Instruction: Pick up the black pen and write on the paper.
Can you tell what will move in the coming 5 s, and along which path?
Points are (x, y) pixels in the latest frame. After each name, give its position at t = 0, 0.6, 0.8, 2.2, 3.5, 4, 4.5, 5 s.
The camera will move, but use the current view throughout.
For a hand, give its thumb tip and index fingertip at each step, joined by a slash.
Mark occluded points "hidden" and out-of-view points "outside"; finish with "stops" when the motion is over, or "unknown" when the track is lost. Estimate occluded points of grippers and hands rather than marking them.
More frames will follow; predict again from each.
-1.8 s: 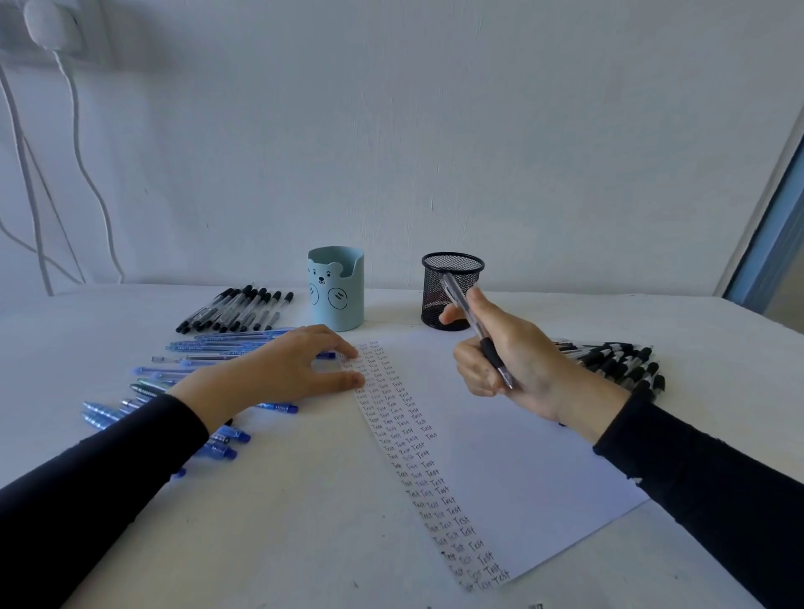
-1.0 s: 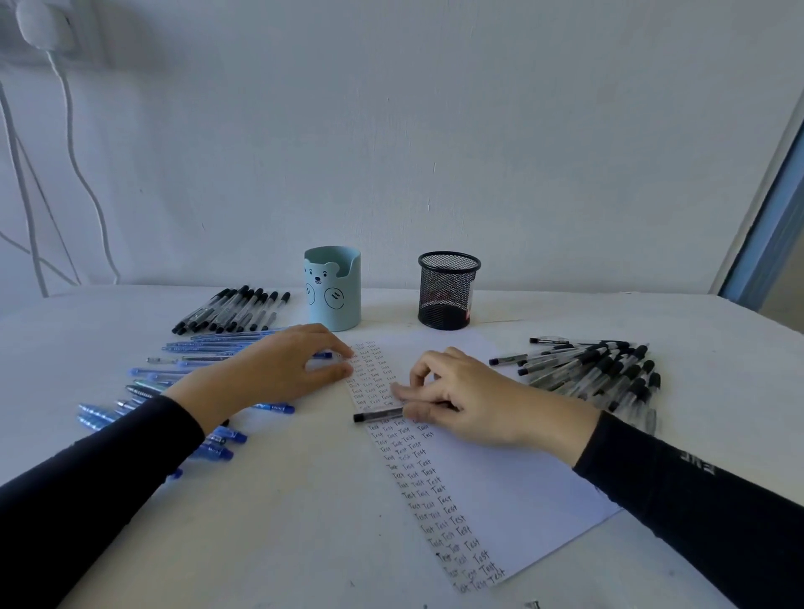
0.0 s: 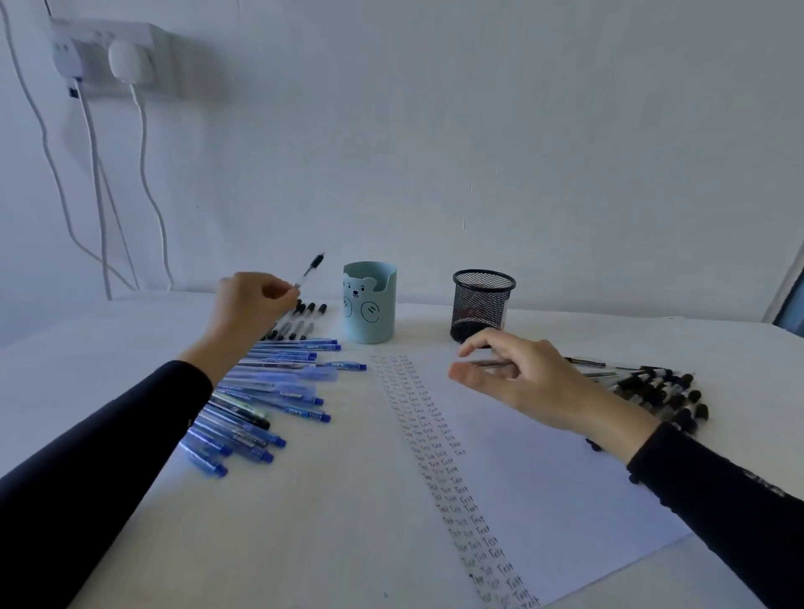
black pen with clear barrel: (505, 364) (526, 335) (509, 365) (505, 391) (503, 372) (462, 408) (463, 414) (438, 358)
left hand: (296, 291)/(290, 304) (309, 313)/(294, 329) (350, 336)/(342, 345) (389, 391)/(389, 368) (392, 390)/(390, 369) (392, 391)/(390, 368) (412, 380)/(412, 369) (405, 365)/(419, 354)
right hand: (455, 365)/(459, 361) (508, 297)/(460, 322) (474, 353)/(446, 360) (445, 421)/(479, 445) (465, 351)/(469, 370) (450, 411)/(423, 386) (574, 363)/(567, 378) (544, 361)/(544, 364)

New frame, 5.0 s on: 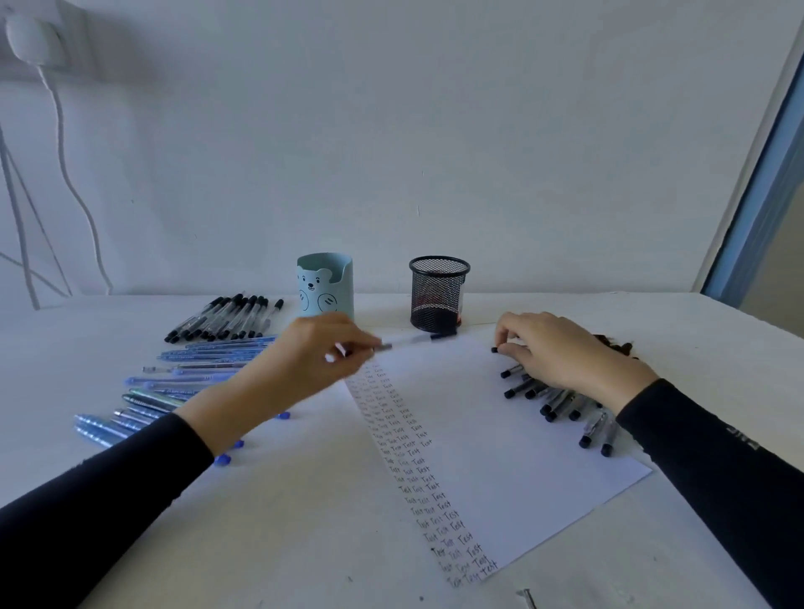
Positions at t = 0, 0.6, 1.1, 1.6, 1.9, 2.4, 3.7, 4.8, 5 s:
black pen with clear barrel: (396, 344) (267, 312) hidden hidden hidden hidden hidden hidden hidden
black pen with clear barrel: (534, 348) (455, 351) (471, 325) (470, 381) (464, 378) (466, 378) (464, 376) (425, 400) (425, 400)
left hand: (363, 354)/(376, 342) (253, 314)/(249, 329) (306, 321)/(297, 318) (364, 404)/(361, 359) (364, 404)/(360, 359) (363, 404)/(361, 361) (364, 405)/(361, 359) (362, 407)/(363, 361) (372, 385)/(377, 361)
right hand: (498, 340)/(498, 342) (432, 361)/(411, 348) (440, 323)/(426, 308) (417, 391)/(407, 403) (412, 405)/(449, 426) (407, 404)/(443, 426) (417, 411)/(448, 427) (431, 387)/(401, 358) (502, 358)/(469, 354)

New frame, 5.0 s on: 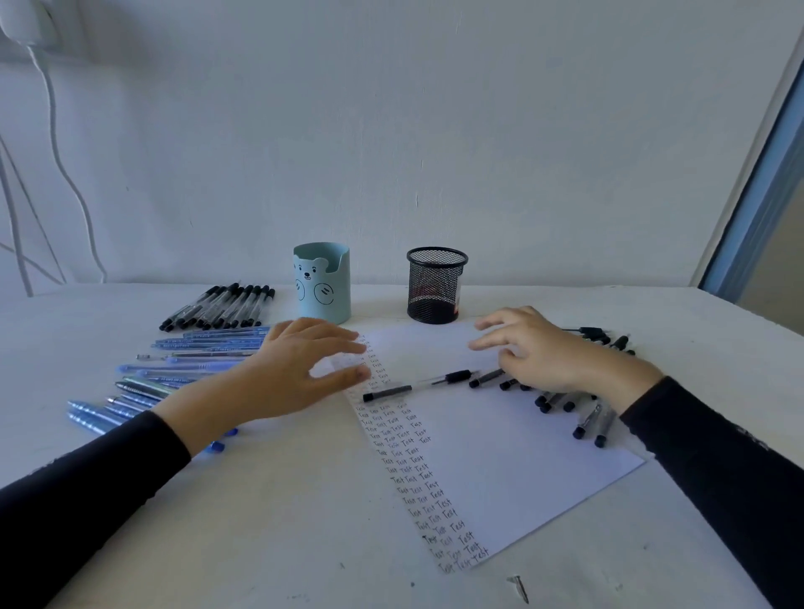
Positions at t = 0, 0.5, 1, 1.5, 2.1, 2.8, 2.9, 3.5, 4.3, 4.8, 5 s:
black pen with clear barrel: (421, 385) (337, 248) hidden hidden hidden hidden hidden hidden hidden hidden hidden
black pen with clear barrel: hidden (494, 351) (469, 351) (478, 340) (467, 365) (463, 368) (463, 369) (466, 363) (467, 342) (422, 391) (427, 392)
left hand: (369, 374)/(373, 351) (313, 273)/(319, 263) (213, 304)/(201, 320) (367, 369)/(357, 340) (367, 382)/(348, 341) (366, 384)/(350, 340) (366, 383)/(349, 340) (366, 384)/(352, 341) (365, 374)/(350, 341) (350, 365)/(347, 346) (350, 367)/(347, 345)
right hand: (499, 349)/(466, 345) (476, 347)/(468, 349) (418, 361)/(450, 331) (444, 311)/(410, 329) (403, 401)/(440, 424) (404, 411)/(440, 428) (405, 413)/(441, 429) (413, 411)/(447, 427) (445, 313)/(423, 321) (409, 392)/(385, 374) (439, 345)/(419, 339)

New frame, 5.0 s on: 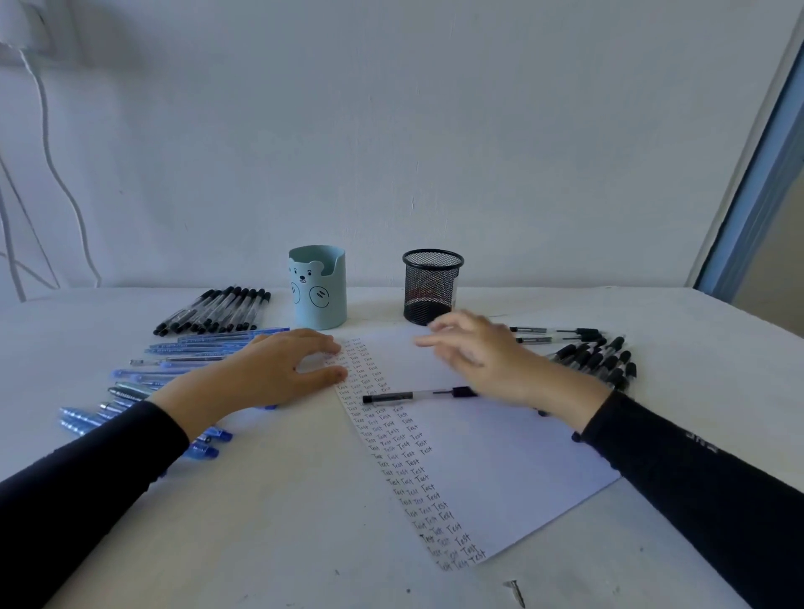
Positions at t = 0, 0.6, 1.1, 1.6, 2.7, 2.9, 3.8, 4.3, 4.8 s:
black pen with clear barrel: (423, 396) (415, 379) (234, 294) hidden hidden hidden hidden hidden hidden
black pen with clear barrel: (559, 339) (539, 324) (472, 347) (486, 332) (461, 381) (462, 382) (465, 378) (478, 367) (441, 325)
left hand: (346, 371)/(343, 348) (385, 377)/(391, 366) (231, 292)/(211, 313) (256, 295)/(240, 308) (362, 392)/(359, 357) (362, 393)/(359, 358) (362, 393)/(360, 357) (362, 394)/(360, 358) (345, 369)/(344, 352)
right hand: (435, 349)/(415, 342) (510, 316)/(510, 309) (420, 352)/(445, 339) (471, 285)/(423, 324) (407, 410)/(452, 426) (406, 413)/(453, 431) (412, 406)/(458, 423) (418, 375)/(448, 422) (426, 320)/(403, 294)

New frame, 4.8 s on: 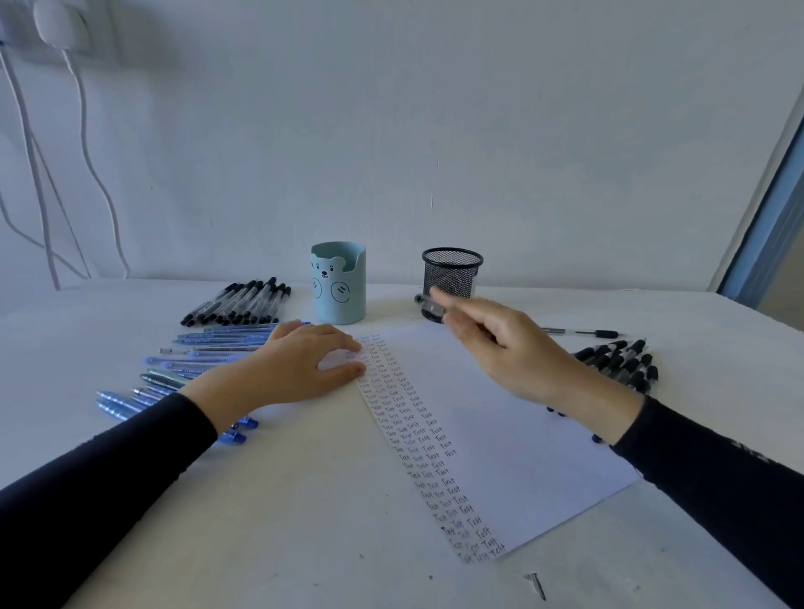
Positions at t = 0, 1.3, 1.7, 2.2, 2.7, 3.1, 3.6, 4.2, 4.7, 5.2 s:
black pen with clear barrel: (462, 321) (429, 386) (415, 354) (270, 284) (287, 295) (302, 306) stops
black pen with clear barrel: (575, 331) (575, 331) (561, 321) (495, 314) (519, 313) (521, 372) (493, 384) stops
left hand: (365, 363)/(363, 347) (389, 354)/(389, 347) (395, 361)/(398, 353) (265, 284)/(252, 305) (283, 287)/(269, 290) (387, 382)/(377, 350) (380, 381)/(365, 343) stops
right hand: (448, 316)/(425, 291) (538, 315)/(522, 304) (535, 318)/(531, 314) (447, 318)/(474, 331) (484, 281)/(438, 315) (421, 401)/(463, 417) (425, 415)/(466, 437) (428, 418)/(471, 442) (434, 424)/(473, 444) (437, 424)/(475, 446)

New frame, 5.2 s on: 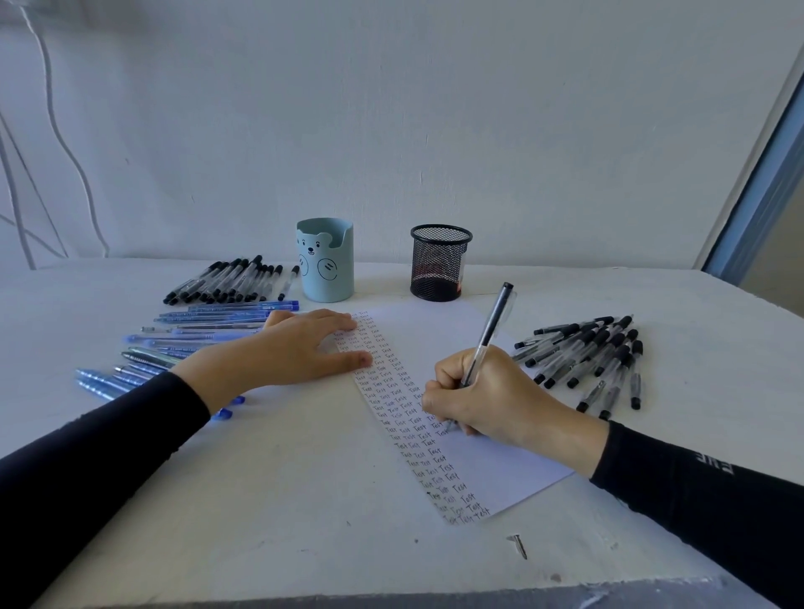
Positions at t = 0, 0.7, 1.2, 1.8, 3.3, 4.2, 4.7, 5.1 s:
black pen with clear barrel: (480, 353) (438, 323) (434, 370) (419, 339) (192, 278) hidden hidden hidden
black pen with clear barrel: hidden hidden hidden hidden (494, 310) (464, 351) (491, 359) (486, 364)
left hand: (371, 355)/(359, 322) (370, 354)/(359, 322) (360, 349)/(360, 323) (384, 342)/(386, 333) (197, 268)/(191, 281) (386, 363)/(382, 332) stops
right hand: (424, 397)/(462, 417) (424, 322)/(398, 308) (482, 310)/(457, 300) (540, 319)/(531, 324) (465, 313)/(449, 306) (420, 326)/(392, 373) (419, 393)/(466, 411) (419, 399)/(466, 412)

